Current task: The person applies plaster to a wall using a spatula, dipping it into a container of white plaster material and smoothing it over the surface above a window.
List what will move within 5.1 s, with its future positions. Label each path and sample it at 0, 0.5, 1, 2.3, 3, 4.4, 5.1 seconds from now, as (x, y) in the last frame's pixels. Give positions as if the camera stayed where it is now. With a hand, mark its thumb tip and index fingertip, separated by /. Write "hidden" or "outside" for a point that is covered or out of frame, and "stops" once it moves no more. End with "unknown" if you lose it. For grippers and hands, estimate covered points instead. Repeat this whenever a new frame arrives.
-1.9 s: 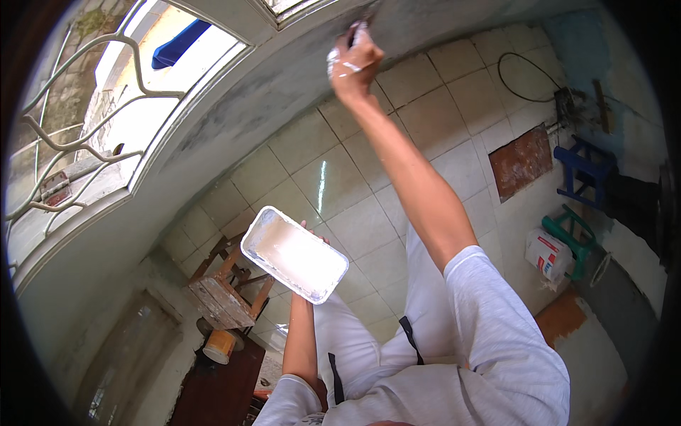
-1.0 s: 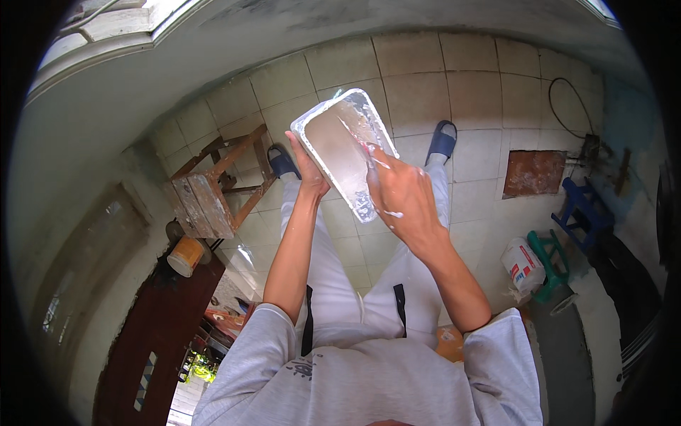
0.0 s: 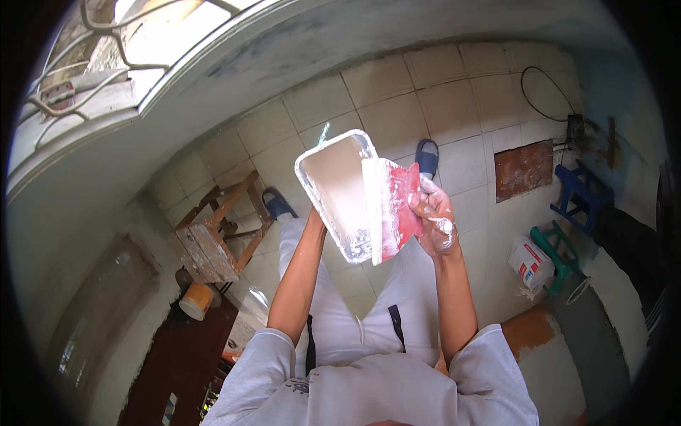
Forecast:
white plastic plaster tub: (340, 195) (356, 163) (354, 162) (321, 180) (301, 190) (316, 176) (324, 177)
red plaster spatula: (392, 209) (471, 62) (366, 28) (490, 9) (483, 30) (457, 1) (488, 6)
left hand: (304, 166)/(343, 155) (329, 143)/(363, 132) (337, 145)/(365, 132) (321, 162)/(338, 148) (299, 171)/(321, 158) (322, 159)/(337, 145) (329, 159)/(344, 145)
right hand: (409, 198)/(404, 174) (483, 78)/(475, 75) (367, 49)/(366, 45) (490, 20)/(488, 19) (478, 48)/(483, 33) (446, 13)/(446, 12) (480, 15)/(476, 15)

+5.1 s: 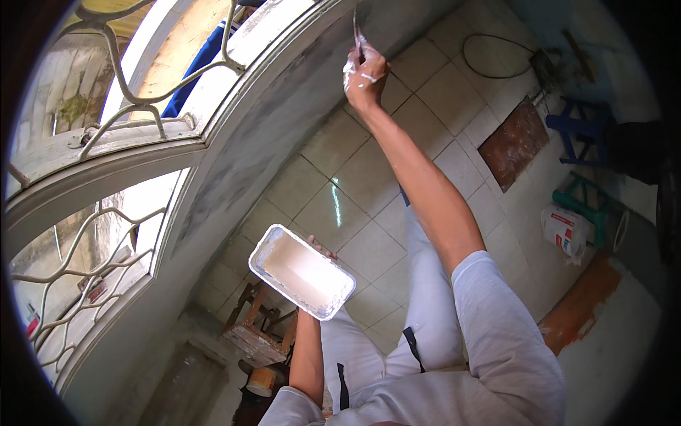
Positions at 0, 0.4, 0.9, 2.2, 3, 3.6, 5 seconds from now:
white plastic plaster tub: (302, 272) (292, 281) (282, 300) (298, 273) (293, 276) (289, 292) (311, 278)
red plaster spatula: (358, 34) (296, 137) (257, 149) (348, 35) (313, 78) (293, 92) (314, 296)
left hand: (299, 258)/(310, 237) (288, 267)/(299, 248) (277, 286)/(288, 266) (292, 257)/(305, 239) (293, 258)/(303, 240) (285, 275)/(297, 256) (275, 276)/(298, 257)
right hand: (355, 51)/(354, 53) (307, 148)/(304, 143) (261, 172)/(261, 168) (342, 53)/(345, 52) (310, 102)/(311, 101) (291, 114)/(291, 111) (327, 306)/(327, 294)

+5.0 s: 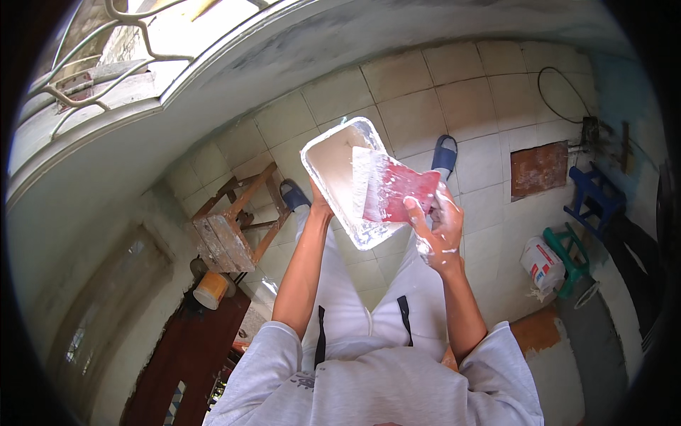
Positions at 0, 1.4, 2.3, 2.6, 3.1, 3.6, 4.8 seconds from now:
white plastic plaster tub: (347, 179) (342, 170) (348, 171) (327, 176) (361, 166) (333, 180) (296, 202)
red plaster spatula: (394, 189) (409, 28) (451, 10) (448, 36) (532, 23) (402, 35) (423, 47)
left hand: (307, 160)/(341, 151) (348, 143)/(363, 135) (354, 144)/(370, 134) (334, 150)/(350, 138) (364, 141)/(380, 132) (339, 152)/(355, 143) (298, 179)/(315, 162)
right hand: (408, 205)/(410, 191) (414, 46)/(414, 41) (445, 31)/(441, 29) (451, 49)/(448, 46) (529, 28)/(525, 29) (403, 49)/(401, 43) (415, 54)/(409, 60)

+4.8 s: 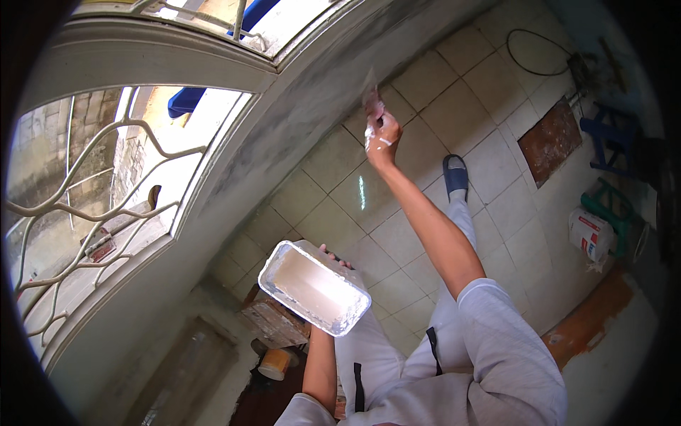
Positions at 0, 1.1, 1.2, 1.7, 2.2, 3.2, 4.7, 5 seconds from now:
white plastic plaster tub: (315, 288) (313, 297) (310, 299) (307, 299) (306, 299) (304, 300) (310, 300) (308, 304)
red plaster spatula: (372, 99) (310, 122) (295, 144) (282, 140) (340, 94) (299, 169) (327, 134) (295, 101)
left hand: (310, 268)/(323, 247) (303, 281)/(318, 260) (300, 282)/(314, 261) (299, 282)/(311, 262) (298, 284)/(311, 263) (298, 283)/(309, 263) (299, 289)/(311, 269) (293, 295)/(308, 273)
right hand: (368, 111)/(368, 119) (312, 136)/(314, 139) (303, 156)/(303, 158) (282, 152)/(284, 148) (335, 111)/(337, 113) (312, 178)/(310, 174) (335, 124)/(335, 121) (316, 93)/(314, 90)

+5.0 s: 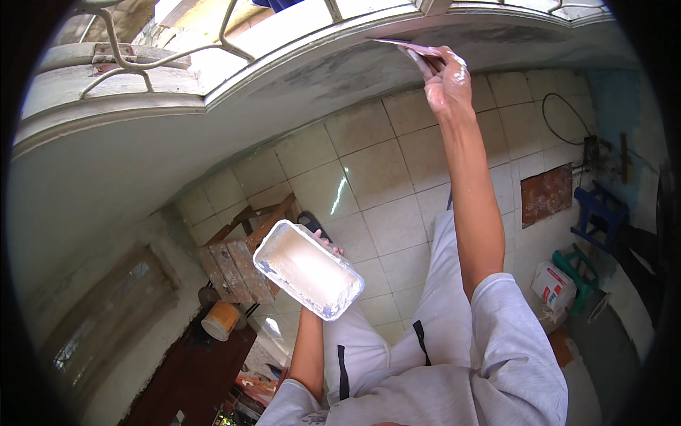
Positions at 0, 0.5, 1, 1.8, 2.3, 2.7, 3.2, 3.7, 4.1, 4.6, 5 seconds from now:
white plastic plaster tub: (309, 269) (308, 269) (351, 242) (552, 322) (521, 343) (488, 351) (499, 335) (490, 335) (485, 340) (491, 275) (467, 256)
red plaster spatula: (410, 48) (378, 55) (517, 229) (597, 331) (520, 389) (487, 384) (491, 387) (494, 392) (544, 420) (591, 317) (468, 147)
left hand: (295, 253)/(318, 233) (293, 252)/(317, 232) (276, 246)/(316, 207) (469, 373)/(543, 278) (415, 382)/(501, 295) (397, 361)/(474, 301) (399, 331)/(482, 293) (386, 323)/(482, 283) (376, 346)/(481, 267) (409, 283)/(459, 223) (422, 256)/(445, 225)
right hand: (436, 51)/(431, 49) (407, 49)/(403, 50) (545, 248)/(535, 224) (597, 348)/(603, 328) (533, 393)/(540, 381) (501, 391)/(508, 380) (506, 391)/(516, 379) (503, 405)/(514, 388) outside/(572, 401) (614, 320)/(605, 283) (486, 143)/(477, 142)

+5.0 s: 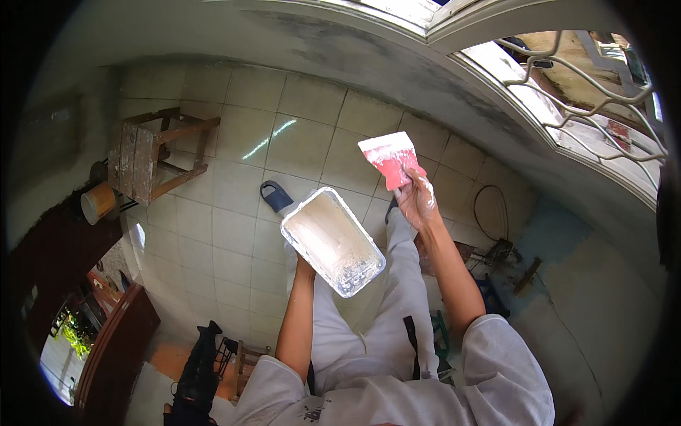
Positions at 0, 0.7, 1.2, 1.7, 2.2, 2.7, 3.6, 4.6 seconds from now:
red plaster spatula: (392, 159) (407, 105) (413, 76) (393, 75) (437, 112) (392, 70) (388, 72) (392, 61)
left hand: (296, 218)/(330, 205) (305, 206)/(330, 197) (307, 211)/(332, 201) (313, 206)/(334, 197) (308, 207)/(330, 198) (304, 209)/(327, 199) (303, 213)/(326, 202) (298, 209)/(323, 196)
right hand: (409, 166)/(402, 160) (422, 109)/(414, 102) (433, 86)/(428, 81) (405, 79)/(400, 76) (443, 113)/(440, 108) (406, 74)/(401, 70) (397, 73)/(394, 69) (407, 63)/(402, 59)

